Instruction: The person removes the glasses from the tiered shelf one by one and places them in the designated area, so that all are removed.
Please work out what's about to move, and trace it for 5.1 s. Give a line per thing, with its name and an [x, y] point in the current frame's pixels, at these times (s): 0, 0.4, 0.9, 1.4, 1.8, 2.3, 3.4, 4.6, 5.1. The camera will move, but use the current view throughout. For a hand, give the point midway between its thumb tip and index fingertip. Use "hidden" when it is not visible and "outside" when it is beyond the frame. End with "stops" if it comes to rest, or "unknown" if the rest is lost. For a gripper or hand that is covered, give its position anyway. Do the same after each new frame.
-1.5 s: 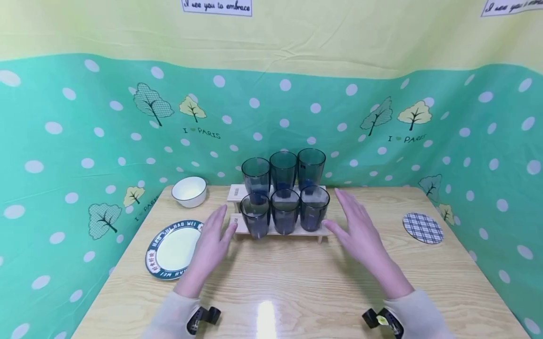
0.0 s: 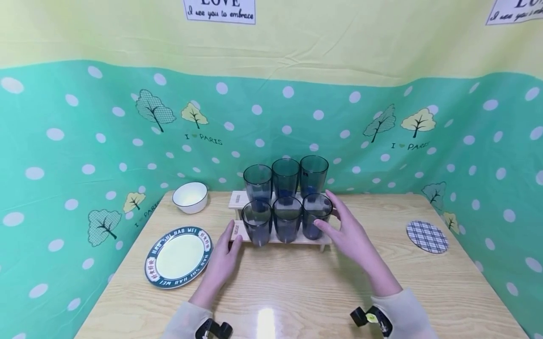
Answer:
smoky gray glass: [316, 217] [316, 217] [316, 217] [316, 217] [318, 217] [332, 212] [358, 203] [354, 208] [353, 208]
right hand: [319, 205] [318, 206] [316, 210] [315, 211] [318, 210] [334, 204] [362, 194] [356, 200] [360, 197]

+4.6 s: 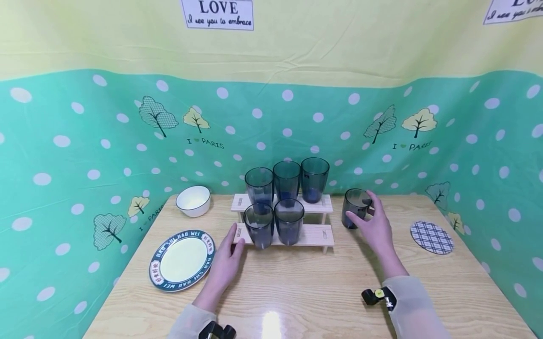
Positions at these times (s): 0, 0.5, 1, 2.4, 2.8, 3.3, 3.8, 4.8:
smoky gray glass: [289, 221] [289, 221] [289, 221] [289, 221] [289, 221] [289, 222] [289, 222] [307, 222]
right hand: [358, 201] [362, 198] [359, 189] [290, 215] [288, 216] [288, 216] [288, 215] [307, 216]

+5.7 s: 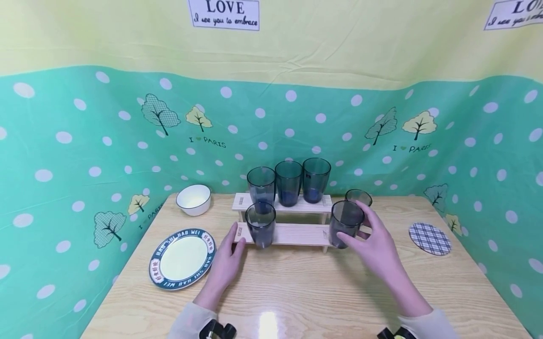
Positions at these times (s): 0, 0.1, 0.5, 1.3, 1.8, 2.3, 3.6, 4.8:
smoky gray glass: [345, 224] [350, 224] [369, 224] [387, 214] [385, 211] stops
right hand: [346, 217] [352, 217] [370, 217] [391, 207] [390, 204] [388, 204] [384, 194] [280, 215]

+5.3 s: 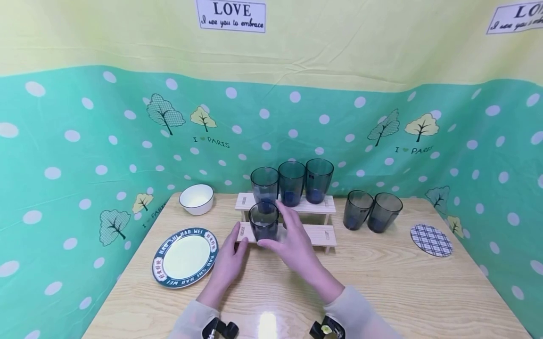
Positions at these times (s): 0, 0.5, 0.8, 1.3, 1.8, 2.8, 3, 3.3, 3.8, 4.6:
smoky gray glass: [265, 223] [264, 223] [264, 223] [264, 224] [264, 225] [298, 230] [317, 230] [339, 227] [377, 223] [421, 217]
right hand: [264, 220] [262, 221] [262, 219] [262, 218] [261, 220] [297, 226] [317, 225] [340, 221] [380, 215] [428, 208]

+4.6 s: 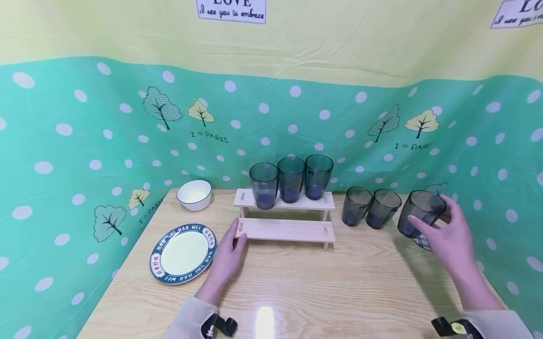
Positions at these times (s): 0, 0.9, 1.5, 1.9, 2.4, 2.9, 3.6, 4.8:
right hand: [428, 206] [421, 203] [419, 205] [425, 207] [422, 206] [422, 205] [411, 187] [326, 168]

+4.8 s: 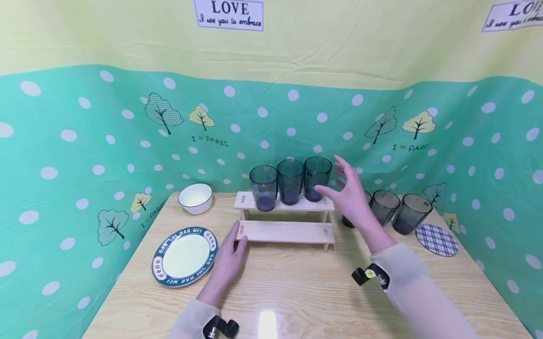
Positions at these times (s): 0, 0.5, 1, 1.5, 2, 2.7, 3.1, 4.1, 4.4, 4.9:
dark tinted glass: [316, 179] [316, 179] [317, 179] [319, 179] [326, 183] [345, 198] [354, 209] [358, 227] stops
right hand: [325, 170] [316, 167] [317, 167] [318, 168] [326, 172] [346, 188] [355, 200] [358, 218] stops

